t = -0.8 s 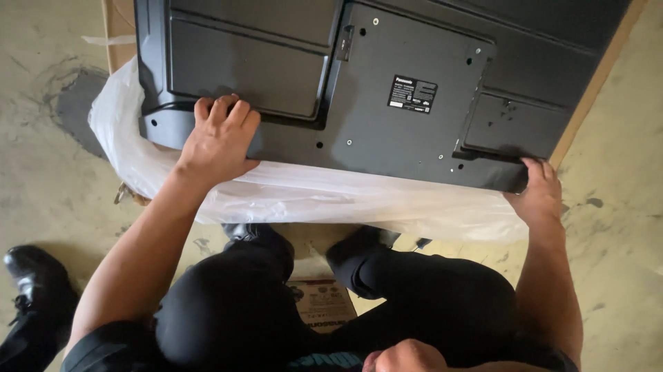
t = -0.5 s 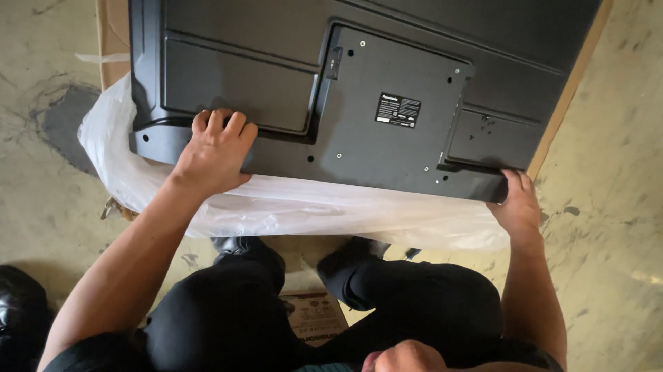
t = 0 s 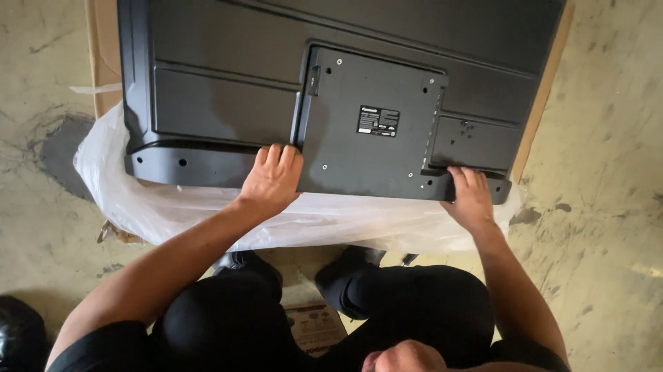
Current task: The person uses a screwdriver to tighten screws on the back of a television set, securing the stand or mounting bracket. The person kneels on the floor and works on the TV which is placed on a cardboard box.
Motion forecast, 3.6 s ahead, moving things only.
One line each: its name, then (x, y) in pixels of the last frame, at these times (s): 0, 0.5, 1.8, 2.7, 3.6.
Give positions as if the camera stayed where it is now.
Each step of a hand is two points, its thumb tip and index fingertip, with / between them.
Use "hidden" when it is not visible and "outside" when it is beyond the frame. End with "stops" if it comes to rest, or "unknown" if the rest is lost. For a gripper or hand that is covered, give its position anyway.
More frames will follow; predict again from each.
black Panasonic television: (337, 83) (336, 81) (333, 71) (342, 74) (355, 87)
left hand: (297, 192)/(294, 157) (295, 192)/(298, 158) (303, 192)/(297, 162) (300, 196)/(288, 161) (290, 207)/(267, 168)

